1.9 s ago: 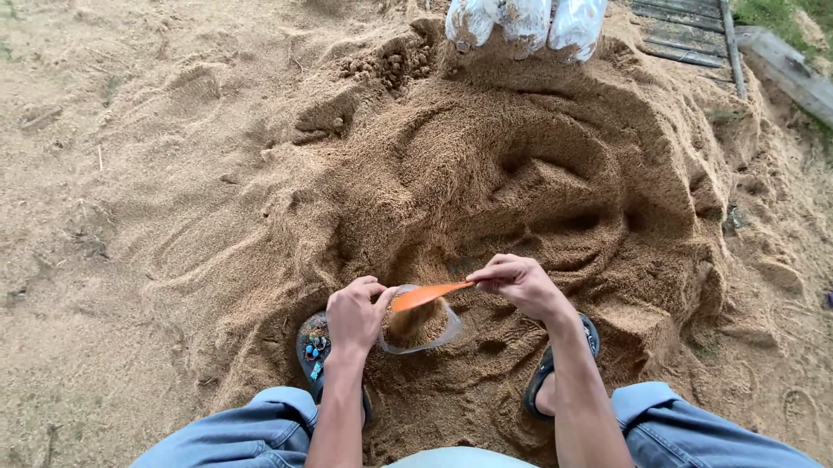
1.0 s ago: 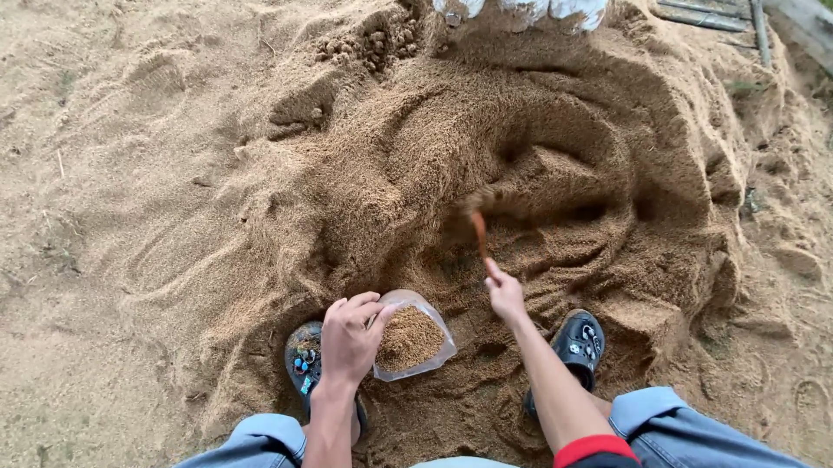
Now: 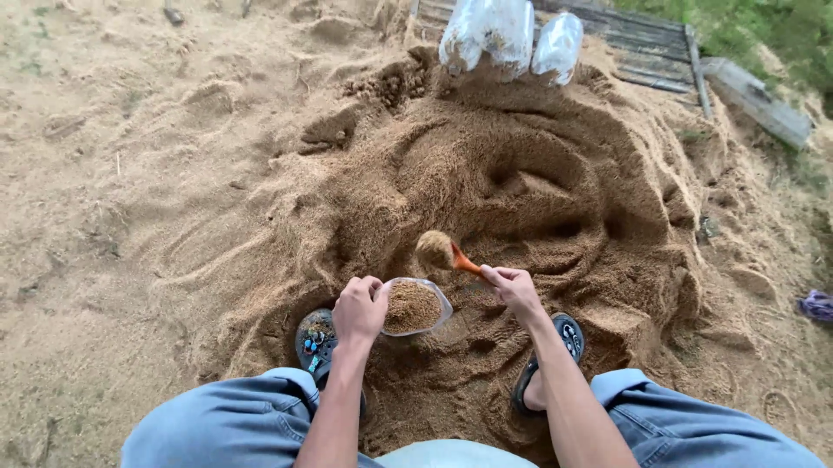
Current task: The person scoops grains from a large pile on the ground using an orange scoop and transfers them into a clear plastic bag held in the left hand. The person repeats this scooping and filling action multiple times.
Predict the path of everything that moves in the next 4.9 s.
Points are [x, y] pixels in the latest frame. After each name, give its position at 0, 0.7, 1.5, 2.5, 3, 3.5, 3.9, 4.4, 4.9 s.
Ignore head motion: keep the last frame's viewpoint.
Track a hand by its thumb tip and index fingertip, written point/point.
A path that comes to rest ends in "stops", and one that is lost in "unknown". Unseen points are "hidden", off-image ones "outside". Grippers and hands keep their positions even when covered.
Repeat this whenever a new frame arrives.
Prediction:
orange plastic scoop: [452, 256] [401, 284] [436, 272] [430, 270] [456, 262] [446, 274] [471, 247] [528, 244] [513, 249]
clear plastic bag of grain: [413, 307] [410, 308] [426, 309] [422, 305] [433, 304] [428, 313] [447, 304] [489, 290] [487, 291]
left hand: [389, 288]/[384, 295] [384, 316]/[382, 328] [385, 312]/[381, 318] [395, 326]/[393, 331] [399, 320]/[398, 331] [405, 329]/[399, 343] [416, 308]/[411, 323] [462, 291]/[456, 304] [472, 291]/[460, 294]
right hand: [479, 269]/[476, 280] [444, 311]/[448, 312] [465, 303]/[476, 318] [464, 298]/[467, 315] [476, 300]/[481, 312] [465, 307]/[469, 314] [494, 288]/[495, 299] [530, 288]/[529, 296] [522, 284]/[520, 296]

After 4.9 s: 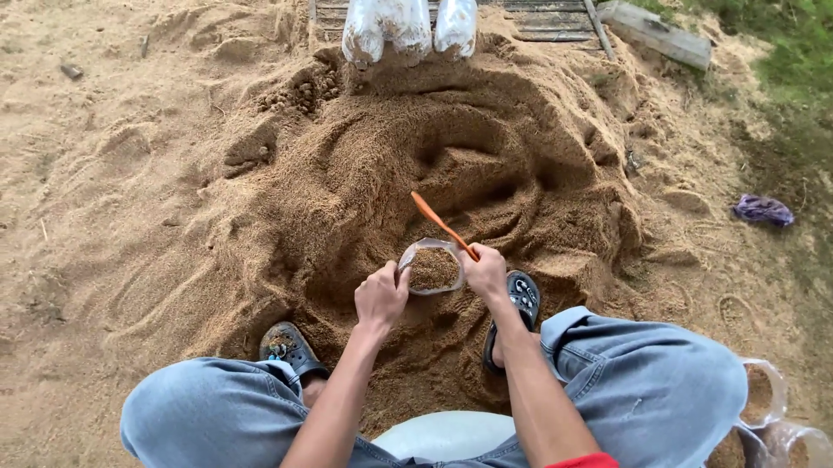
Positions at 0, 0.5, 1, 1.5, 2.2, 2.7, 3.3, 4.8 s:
orange plastic scoop: [440, 222] [382, 223] [352, 287] [421, 316] [375, 326] [423, 277] [386, 302] [378, 346]
left hand: [409, 270]/[401, 277] [406, 275]/[390, 285] [350, 314]/[336, 305] [361, 321]/[349, 307] [349, 311]/[340, 298] [332, 286]/[340, 280] [341, 298]/[343, 287] [339, 301]/[340, 292]
right hand: [455, 253]/[457, 264] [412, 251]/[410, 255] [384, 313]/[381, 306] [441, 333]/[443, 331] [390, 335]/[389, 345] [444, 290]/[438, 304] [424, 320]/[415, 310] [377, 347]/[374, 351]

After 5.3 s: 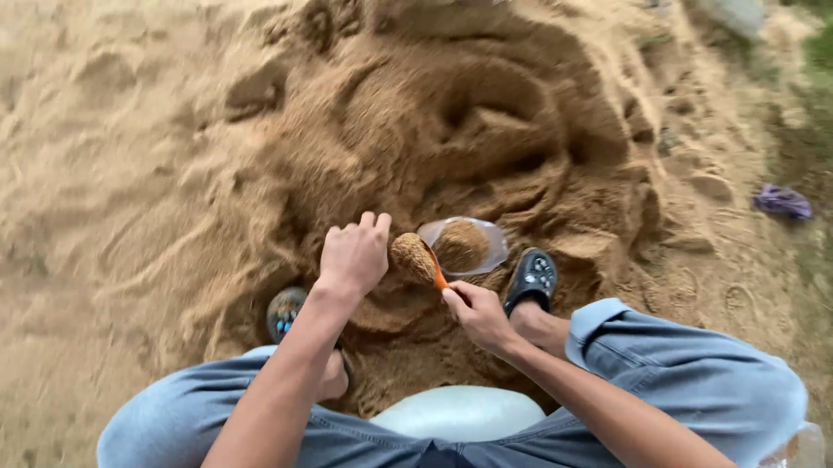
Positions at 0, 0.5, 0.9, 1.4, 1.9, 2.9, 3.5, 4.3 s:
orange plastic scoop: [423, 263] [475, 237] [524, 220] [594, 236] [541, 188] [507, 203] [518, 206] [530, 282]
left hand: [375, 243]/[379, 229] [415, 251]/[409, 241] [429, 251]/[429, 235] [471, 288]/[462, 277] [429, 230]/[421, 225] [430, 232]/[422, 245] [434, 240]/[420, 252] [455, 243]/[434, 254]
right hand: [445, 290]/[440, 301] [507, 269]/[500, 265] [549, 262]/[543, 253] [633, 281]/[619, 262] [560, 215]/[560, 215] [512, 233]/[507, 248] [512, 242]/[515, 246] [521, 303]/[522, 302]

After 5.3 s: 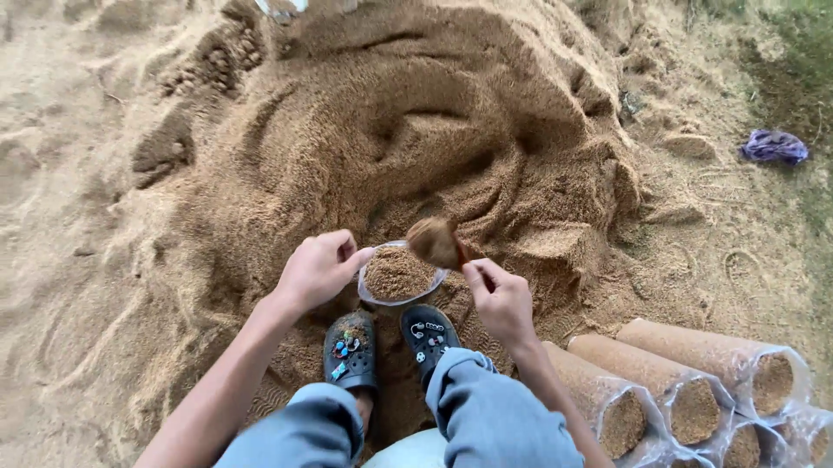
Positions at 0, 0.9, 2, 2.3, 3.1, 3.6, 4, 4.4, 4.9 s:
orange plastic scoop: [442, 247] [517, 259] [462, 220] [429, 244] [507, 229] [456, 233] [438, 239] [494, 188] [441, 232]
clear plastic bag of grain: [400, 274] [421, 273] [405, 272] [403, 272] [407, 271] [402, 272] stops
left hand: [370, 257]/[350, 265] [407, 269]/[378, 269] [380, 263]/[362, 264] [382, 264]/[359, 263] [381, 269]/[355, 268] [378, 267]/[351, 264] [372, 262]/[352, 260] [370, 265]/[352, 266] [373, 264]/[350, 267]
right hand: [464, 267]/[459, 278] [510, 289]/[519, 279] [477, 253]/[470, 255] [466, 270]/[460, 262] [502, 269]/[505, 255] [466, 253]/[461, 259] [468, 251]/[469, 260] [508, 231]/[508, 220] [468, 264]/[463, 253]

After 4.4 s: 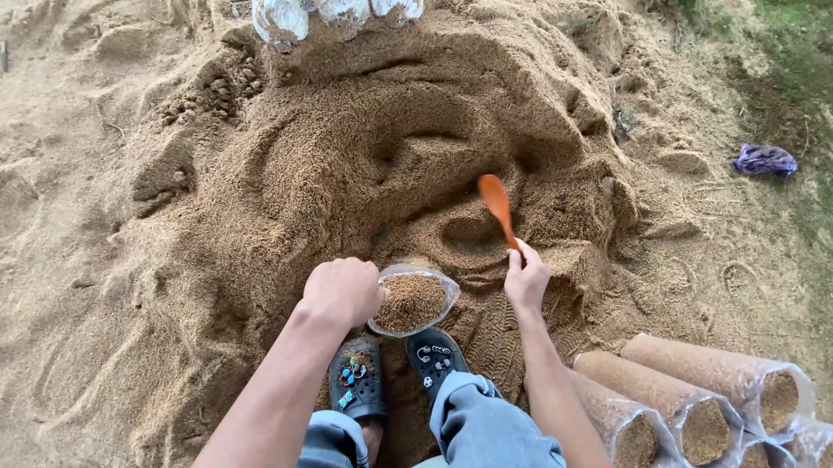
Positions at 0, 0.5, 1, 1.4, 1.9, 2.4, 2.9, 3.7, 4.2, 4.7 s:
orange plastic scoop: [498, 209] [445, 252] [448, 259] [465, 249] [504, 225] [451, 297] [461, 269] [549, 256] [527, 278] [502, 282]
left hand: [381, 294]/[362, 295] [384, 294]/[360, 296] [382, 289]/[358, 290] [375, 288]/[352, 285] [375, 288]/[353, 285] [375, 290]/[353, 287] [375, 288]/[353, 285] [382, 287]/[356, 289] [381, 294]/[354, 292] [411, 294]/[387, 296]
right hand: [514, 252]/[513, 241] [473, 284]/[467, 272] [466, 281]/[464, 281] [500, 266]/[496, 275] [518, 275]/[510, 267] [462, 324]/[458, 317] [485, 290]/[479, 296] [539, 299]/[548, 285] [527, 317]/[530, 307] [501, 320]/[499, 314]

